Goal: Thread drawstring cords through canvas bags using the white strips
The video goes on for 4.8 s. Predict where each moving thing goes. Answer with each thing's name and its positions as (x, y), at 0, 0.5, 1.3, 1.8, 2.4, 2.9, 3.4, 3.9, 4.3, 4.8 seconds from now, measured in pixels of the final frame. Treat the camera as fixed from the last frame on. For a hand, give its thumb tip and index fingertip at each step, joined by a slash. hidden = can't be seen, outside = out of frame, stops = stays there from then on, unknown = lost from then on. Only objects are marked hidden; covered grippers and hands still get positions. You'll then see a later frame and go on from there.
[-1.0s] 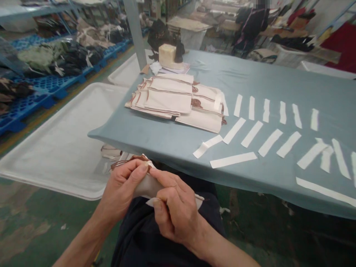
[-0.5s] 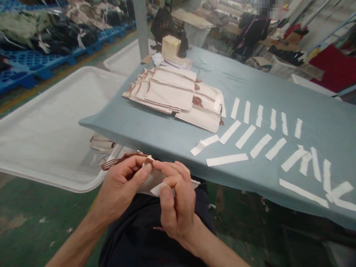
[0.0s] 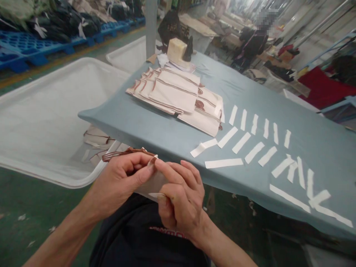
cream canvas bag with brown lining: (146, 177) (152, 178) (156, 173) (160, 169) (156, 165) (145, 166) (152, 187) (156, 192) (142, 204) (157, 191)
white fabric strip: (157, 195) (164, 172) (167, 164) (170, 162) (176, 170) (163, 181) (160, 198) (162, 207) (154, 208) (149, 206)
left hand: (160, 167)/(156, 174) (155, 164)/(156, 174) (160, 159)/(165, 166) (164, 157)/(166, 163) (164, 162)/(161, 167) (151, 170)/(157, 175) (150, 177)/(153, 188) (150, 175)/(159, 184) (143, 179)/(148, 184) (139, 177)/(155, 181)
right hand: (161, 188)/(158, 199) (167, 164)/(163, 176) (167, 155)/(168, 164) (170, 153)/(169, 161) (167, 156)/(164, 162) (149, 165)/(163, 173) (149, 170)/(166, 183) (152, 188)/(155, 153) (152, 183)/(164, 180) (145, 189)/(160, 182)

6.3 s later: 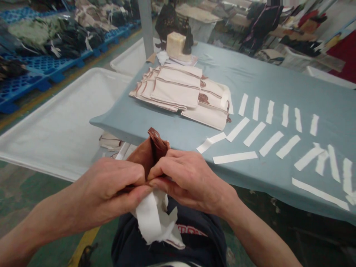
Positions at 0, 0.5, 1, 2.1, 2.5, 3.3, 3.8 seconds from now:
cream canvas bag with brown lining: (157, 194) (142, 208) (122, 209) (148, 193) (159, 193) (160, 191) (157, 191)
white fabric strip: (148, 219) (134, 255) (95, 231) hidden hidden hidden hidden
left hand: (144, 184)/(126, 198) (133, 216)/(108, 247) (86, 181)/(65, 206) (137, 172)/(136, 184) (151, 164)/(152, 169) (159, 162)/(152, 173) (153, 170)/(148, 178)
right hand: (144, 182)/(153, 187) (136, 219)/(151, 208) (145, 184)/(154, 184) (153, 181)/(160, 178) (155, 174)/(167, 172) (161, 168)/(171, 166) (164, 170)/(165, 172)

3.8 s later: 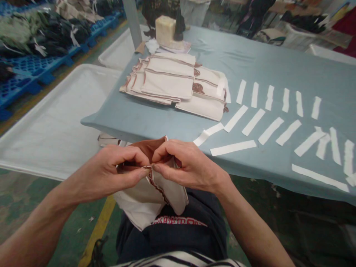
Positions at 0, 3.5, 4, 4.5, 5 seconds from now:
cream canvas bag with brown lining: (149, 189) (133, 197) (129, 197) (148, 197) (153, 202)
left hand: (144, 168)/(140, 177) (140, 171)/(124, 185) (88, 174)/(94, 200) (105, 160)/(115, 169) (141, 169)/(134, 177)
right hand: (154, 167)/(157, 169) (138, 179)/(147, 178) (134, 182)/(153, 163) (123, 195)/(152, 177) (132, 183)/(154, 175)

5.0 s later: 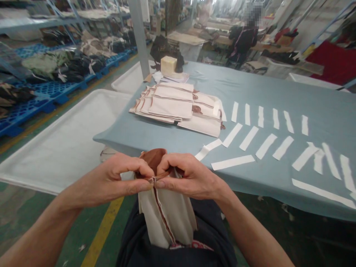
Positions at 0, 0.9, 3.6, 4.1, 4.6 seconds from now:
cream canvas bag with brown lining: (164, 208) (159, 196) hidden hidden (175, 182)
white fabric strip: (208, 148) (208, 148) (208, 148) (206, 145) (197, 145)
left hand: (154, 178)/(146, 186) (151, 169)/(145, 187) unknown
right hand: (148, 189)/(164, 183) (161, 177)/(162, 177) (198, 163)/(200, 168) (202, 148)/(202, 149) (194, 150)/(195, 152)

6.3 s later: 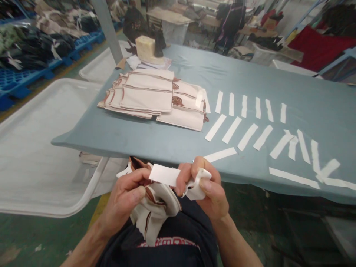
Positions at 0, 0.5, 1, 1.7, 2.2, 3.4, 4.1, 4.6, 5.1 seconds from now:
cream canvas bag with brown lining: (153, 206) (153, 207) (139, 208) (138, 217) (130, 213) (112, 214) (105, 201) (117, 209) (118, 203)
white fabric strip: (177, 178) (174, 182) (153, 185) (146, 188) (140, 195) (119, 220) (102, 197) (119, 189) (123, 179)
left hand: (150, 186)/(156, 188) (155, 176)/(151, 192) (138, 171)/(129, 184) (136, 186)/(134, 202) (114, 175)/(135, 165) (100, 207)/(96, 224) (110, 183)/(118, 190) (116, 183)/(131, 186) (119, 178)/(134, 180)
right hand: (197, 181)/(195, 184) (191, 192)/(189, 195) (195, 202)/(189, 193) (136, 188)/(145, 184) (134, 181)/(152, 186) (113, 214)/(128, 216) (105, 190)/(129, 191) (116, 181)/(135, 187) (121, 174)/(137, 181)

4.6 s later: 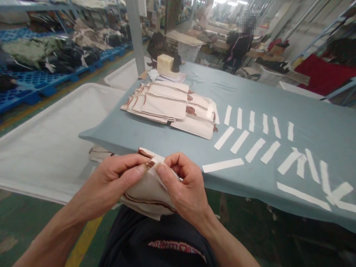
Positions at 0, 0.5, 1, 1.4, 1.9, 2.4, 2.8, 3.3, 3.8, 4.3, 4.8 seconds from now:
cream canvas bag with brown lining: (147, 190) (146, 186) (147, 180) (150, 185) (155, 193) (155, 202) (154, 209) (159, 212) (167, 210) (170, 209) (157, 205)
white fabric strip: (157, 169) (156, 164) (162, 168) (161, 189) (166, 196) (165, 201) (158, 211) (158, 206) (164, 204) (167, 206) (163, 204)
left hand: (149, 168)/(154, 176) (149, 165)/(157, 171) (148, 168)/(154, 173) (146, 171)/(151, 178) (155, 173)/(154, 184) (152, 176)/(160, 186) (141, 184)/(149, 191) (145, 179)/(154, 183) (150, 186)/(158, 188) (148, 184)/(159, 178) (155, 181)/(141, 192)
right hand: (151, 165)/(161, 174) (152, 161)/(161, 171) (151, 161)/(161, 169) (145, 166)/(157, 172) (158, 168)/(163, 177) (164, 168)/(170, 164) (157, 186)/(165, 184) (158, 184)/(167, 181) (160, 184)/(163, 184) (169, 192)/(173, 192) (168, 190)/(168, 194)

